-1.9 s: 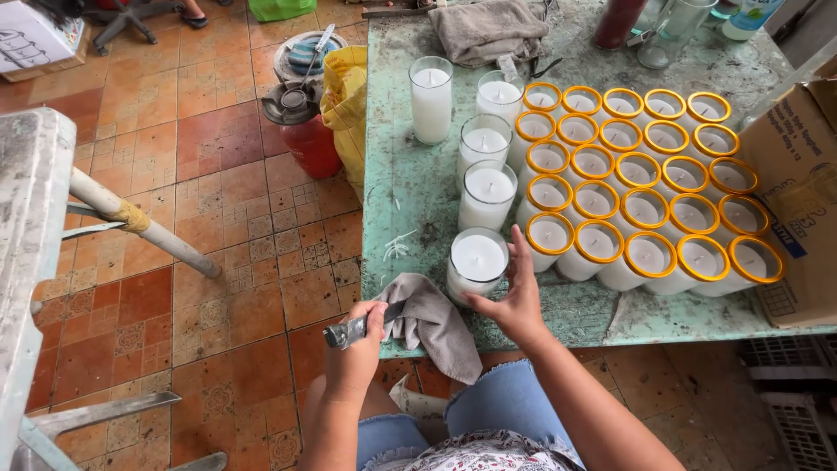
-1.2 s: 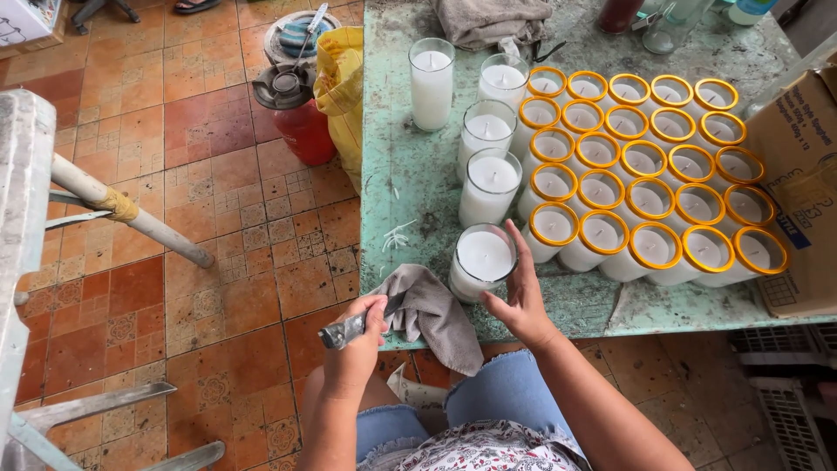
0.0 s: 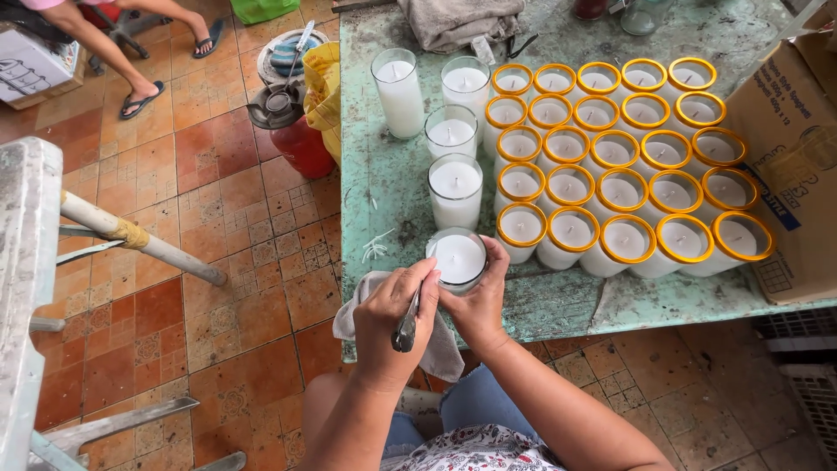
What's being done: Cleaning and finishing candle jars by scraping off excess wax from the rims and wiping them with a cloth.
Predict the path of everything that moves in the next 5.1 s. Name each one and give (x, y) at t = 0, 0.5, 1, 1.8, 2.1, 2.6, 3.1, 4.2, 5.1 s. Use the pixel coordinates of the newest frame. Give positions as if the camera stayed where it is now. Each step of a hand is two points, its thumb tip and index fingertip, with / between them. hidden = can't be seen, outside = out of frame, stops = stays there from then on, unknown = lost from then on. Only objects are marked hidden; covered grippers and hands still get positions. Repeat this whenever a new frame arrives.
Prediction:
knife with dark handle: (413, 309) (418, 306) (414, 310) (376, 270) (354, 268) (332, 292) (306, 289) (290, 314) (336, 360)
left hand: (439, 274)/(436, 260) (441, 270)/(440, 258) (442, 273)/(446, 264) (387, 255)/(402, 247) (375, 249)/(374, 238) (349, 270)/(350, 256) (319, 267)/(325, 256) (309, 293)/(315, 279) (360, 339)/(361, 325)
right hand: (427, 283)/(486, 242) (429, 283)/(484, 240) (435, 301)/(474, 235) (438, 306)/(469, 232) (452, 305)/(486, 231) (450, 290)/(458, 256) (414, 214)/(404, 212) (483, 270)/(474, 267) (428, 295)/(492, 232)

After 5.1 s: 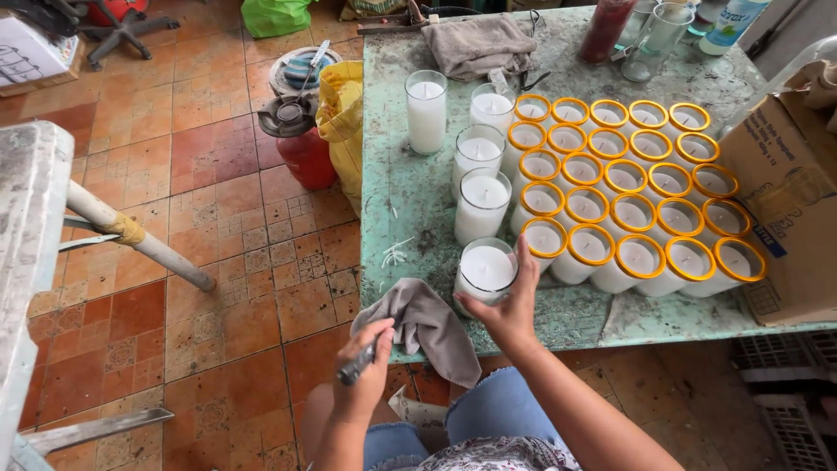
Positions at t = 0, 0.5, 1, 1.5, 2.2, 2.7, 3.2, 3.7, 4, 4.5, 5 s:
knife with dark handle: (365, 356) (366, 351) (353, 346) (349, 344) (358, 348) (358, 344) (364, 344) (360, 337) (410, 328) (466, 325) (472, 327)
clear glass jar with white candle: (485, 275) (488, 279) (487, 280) (505, 298) (489, 272) (490, 273) (492, 275) (490, 278) (491, 281) (486, 285) (485, 284)
left hand: (389, 336)/(390, 324) (385, 337)/(386, 322) (366, 333)/(374, 317) (358, 330)/(368, 318) (371, 335)/(376, 320) (370, 332)/(376, 317) (375, 331)/(381, 317) (372, 324)/(374, 305) (438, 319)/(436, 290) (483, 290)/(485, 281) (484, 290)/(484, 281)
right hand: (460, 295)/(525, 238) (471, 307)/(536, 246) (478, 323)/(524, 244) (497, 333)/(531, 272) (461, 294)/(511, 245) (479, 298)/(525, 241) (492, 303)/(528, 240) (482, 303)/(522, 244) (466, 307)/(517, 260) (469, 304)/(519, 263) (468, 300)/(520, 267)

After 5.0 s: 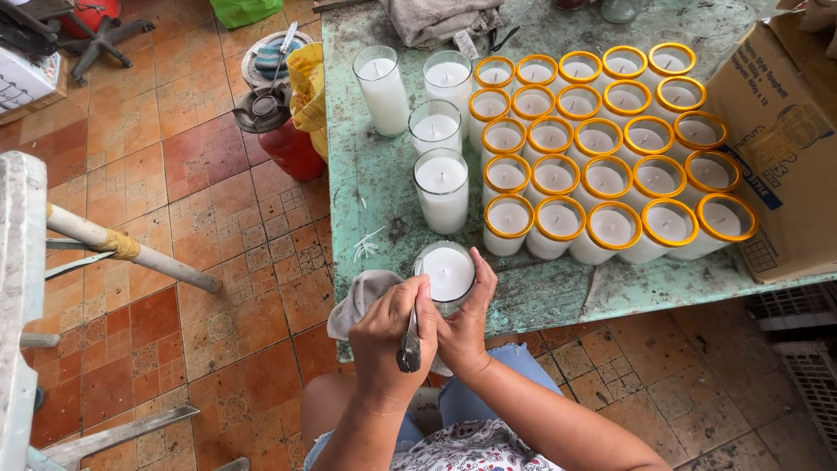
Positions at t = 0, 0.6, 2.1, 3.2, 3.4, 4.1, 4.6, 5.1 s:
knife with dark handle: (412, 330) (411, 328) (323, 265) (294, 322) (311, 325) (312, 327) (317, 324) (355, 325)
left hand: (422, 290)/(423, 279) (429, 289)/(430, 276) (340, 249)/(343, 247) (295, 307)/(315, 292) (321, 309)/(338, 292) (321, 310)/(338, 293) (321, 308)/(340, 292) (365, 309)/(385, 291)
right hand: (424, 294)/(476, 254) (432, 297)/(466, 242) (450, 323)/(463, 226) (445, 311)/(476, 221) (429, 321)/(471, 229) (445, 314)/(460, 236) (436, 319)/(457, 229) (423, 318)/(467, 254)

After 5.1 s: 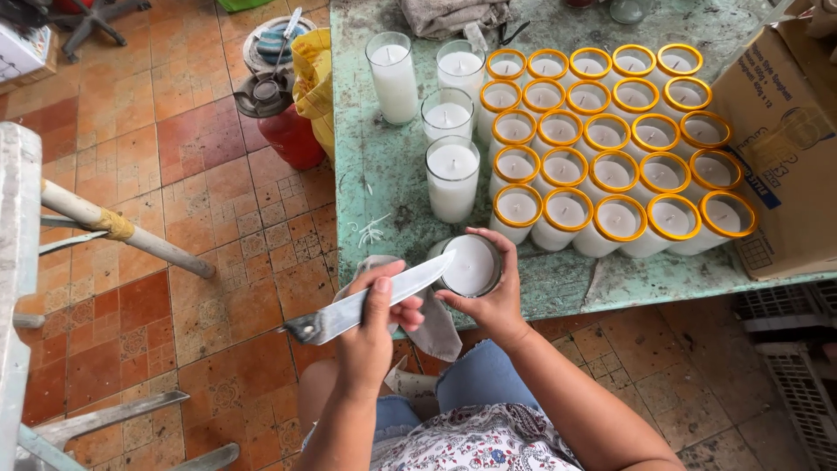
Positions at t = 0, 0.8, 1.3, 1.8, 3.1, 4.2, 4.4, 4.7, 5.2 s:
knife with dark handle: (371, 298) (398, 296) (398, 298) (401, 299) (410, 299) (330, 263) (291, 291) (297, 302) (305, 305)
left hand: (383, 283)/(401, 267) (410, 278)/(426, 266) (410, 279)/(426, 267) (415, 279)/(431, 268) (437, 284)/(450, 284) (339, 244)/(363, 232) (298, 271)/(320, 255) (303, 282)/(324, 266) (312, 286)/(332, 267)
right hand: (437, 295)/(482, 234) (428, 308)/(478, 244) (428, 309)/(476, 246) (428, 311)/(474, 247) (437, 316)/(461, 245) (458, 314)/(446, 217) (481, 250)/(473, 242) (478, 251)/(477, 250) (477, 251)/(479, 254)

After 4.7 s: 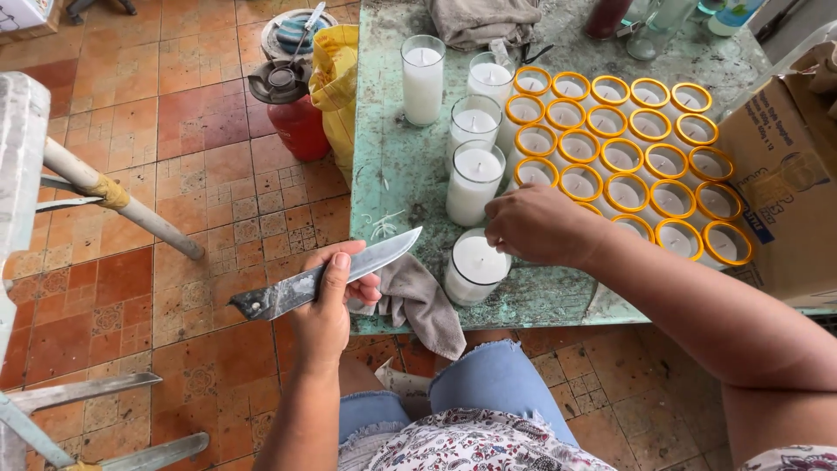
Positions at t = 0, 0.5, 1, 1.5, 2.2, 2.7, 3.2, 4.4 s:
knife with dark handle: (327, 276) (335, 280) (290, 278) (302, 277) (279, 283) (380, 267) (416, 259) (413, 252)
left hand: (337, 257)/(355, 244) (345, 262)/(363, 247) (296, 257)/(316, 241) (309, 260)/(329, 243) (281, 263)/(301, 245) (398, 251)/(412, 245) (436, 243)/(447, 239) (431, 236)/(444, 240)
right hand: (500, 249)/(498, 248) (498, 248)/(500, 252) (429, 184)/(407, 192) (505, 223)/(507, 232) (453, 214)/(445, 216) (484, 280)/(544, 209) (452, 287)/(493, 229) (467, 302)/(472, 231)

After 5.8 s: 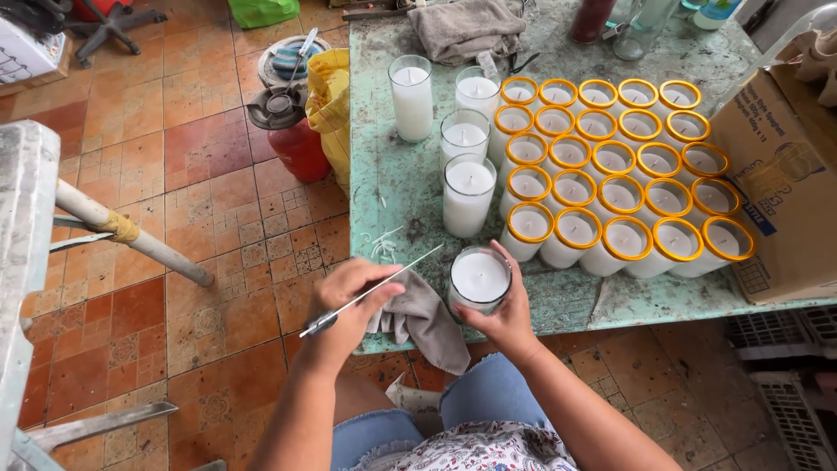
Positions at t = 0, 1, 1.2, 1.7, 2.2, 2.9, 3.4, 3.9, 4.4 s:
knife with dark handle: (366, 294) (508, 268) (511, 265) (513, 268) (518, 270) (357, 269) (297, 307) (280, 341) (296, 349)
clear glass jar with white candle: (479, 281) (482, 288) (480, 286) (480, 288) (475, 286) (481, 279) (408, 293) (380, 313) (382, 310)
left hand: (404, 283)/(403, 270) (496, 265)/(484, 258) (496, 264)/(484, 256) (503, 265)/(494, 258) (501, 264)/(492, 258) (379, 263)/(379, 256) (311, 292)/(323, 287) (295, 325)/(299, 317) (323, 332)/(327, 322)
right hand: (450, 310)/(497, 241) (459, 312)/(482, 259) (459, 312)/(481, 257) (454, 314)/(474, 261) (456, 319)/(473, 270) (457, 318)/(498, 240) (430, 330)/(403, 259) (416, 335)/(372, 288) (420, 334)/(372, 289)

